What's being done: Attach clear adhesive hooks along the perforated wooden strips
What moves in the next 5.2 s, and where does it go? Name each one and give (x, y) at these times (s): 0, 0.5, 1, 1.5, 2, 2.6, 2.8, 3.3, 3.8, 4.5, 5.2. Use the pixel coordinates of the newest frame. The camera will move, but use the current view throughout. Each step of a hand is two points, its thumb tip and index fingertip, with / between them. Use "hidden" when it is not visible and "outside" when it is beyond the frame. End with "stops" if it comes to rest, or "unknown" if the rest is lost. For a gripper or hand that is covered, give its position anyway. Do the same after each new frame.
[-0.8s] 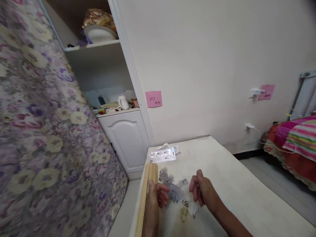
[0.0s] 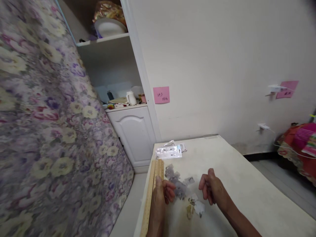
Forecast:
perforated wooden strip: (159, 176) (159, 176) (159, 209) (163, 208) (188, 207) (229, 236) (228, 236) (225, 233) (222, 229) outside outside
left hand: (158, 178)/(175, 190) (161, 209)/(162, 214) outside/(159, 230) (167, 235)/(164, 234) outside/(177, 230) outside/(172, 223) outside/(176, 223) outside/(176, 221) outside/(176, 220) outside/(176, 224) outside/(180, 229)
right hand: (208, 168)/(201, 189) (190, 203)/(194, 210) outside (173, 235)/(170, 219) (201, 228)/(194, 217) outside outside outside outside/(250, 223) (200, 209)/(193, 206) (199, 209)/(197, 210)

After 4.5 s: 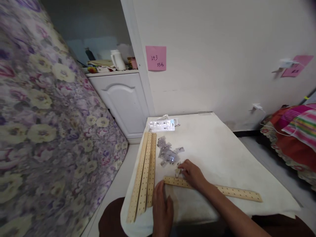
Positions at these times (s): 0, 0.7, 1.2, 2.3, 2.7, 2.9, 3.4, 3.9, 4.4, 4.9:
perforated wooden strip: (213, 189) (213, 189) (213, 189) (213, 189) (210, 189) (210, 194) (210, 196) (207, 196) stops
clear adhesive hook with white backing: (178, 172) (179, 170) (172, 185) (170, 194) (163, 195) (164, 195) (167, 193) (170, 193) (163, 179) (161, 179)
left hand: (167, 197)/(162, 182) (166, 199)/(166, 186) (174, 187)/(176, 181) (171, 194)/(173, 189) (164, 194)/(167, 189) (164, 194)/(166, 189) (167, 194)/(170, 188) (173, 197)/(173, 186) (166, 201)/(162, 186) (167, 202)/(165, 185)
right hand: (185, 172)/(179, 170) (184, 172)/(183, 172) (179, 185)/(175, 188) (178, 191)/(179, 194) (204, 192)/(201, 183) (204, 194)/(200, 188) (195, 192)/(194, 189) (175, 188)/(177, 187) (170, 174)/(165, 174) (169, 174)/(165, 174)

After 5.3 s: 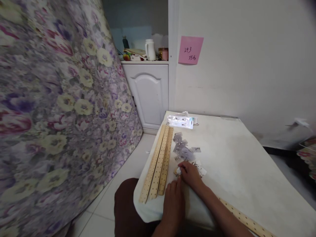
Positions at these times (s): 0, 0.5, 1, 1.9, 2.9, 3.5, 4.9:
perforated wooden strip: (221, 201) (221, 201) (221, 201) (218, 199) (212, 208) (209, 205) (207, 201)
clear adhesive hook with white backing: hidden hidden hidden (203, 172) (203, 172) (203, 172) (195, 193)
left hand: (178, 193)/(181, 177) (177, 189)/(181, 175) (178, 189)/(181, 175) (180, 192)/(182, 179) (182, 192)/(183, 179) (181, 192)/(184, 179) (199, 198)/(195, 191)
right hand: (182, 168)/(178, 167) (182, 168)/(178, 167) (180, 168)/(178, 168) (207, 184)/(206, 180) (221, 219)/(220, 217) (215, 211)/(215, 203) (205, 198)/(196, 194)

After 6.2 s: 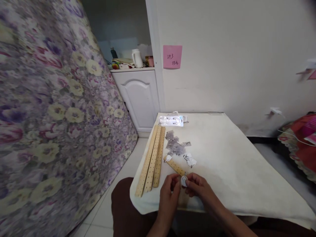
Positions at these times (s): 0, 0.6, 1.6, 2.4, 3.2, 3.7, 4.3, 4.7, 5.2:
clear adhesive hook with white backing: (184, 181) (185, 186) (177, 166) stops
left hand: (180, 182)/(180, 177) (183, 183)/(181, 183) (173, 173)/(175, 170) (173, 172)/(176, 172) (173, 172)/(176, 171) (173, 171)/(176, 172) (173, 172)/(176, 172) (173, 172)/(176, 172) (173, 173)/(174, 171)
right hand: (184, 181)/(184, 183) (183, 183)/(184, 182) (181, 166)/(176, 163) (180, 166)/(176, 164) (181, 166)/(176, 163) (179, 165)/(176, 164) (178, 167)/(176, 165) (178, 166)/(176, 164) (185, 162)/(182, 159)

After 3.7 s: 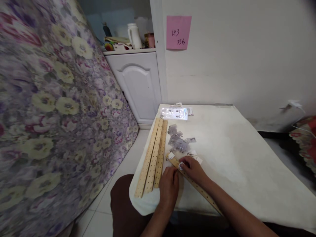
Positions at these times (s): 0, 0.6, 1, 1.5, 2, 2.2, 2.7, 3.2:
clear adhesive hook with white backing: (198, 160) (198, 160) (198, 160) (198, 160) (198, 160) (197, 160) (205, 164) (197, 178)
left hand: (176, 172)/(179, 172) (177, 173)/(180, 173) (176, 172)/(179, 173) (176, 174)/(177, 171) (176, 174)/(176, 172) (176, 173)/(176, 172) (178, 178)/(179, 177) (188, 193)/(193, 187)
right hand: (183, 165)/(180, 162) (182, 166)/(180, 164) (182, 165)/(179, 163) (190, 162)/(187, 157) (203, 160)/(202, 161) (202, 160)/(203, 162) (207, 163)/(209, 165) (198, 176)/(201, 176)

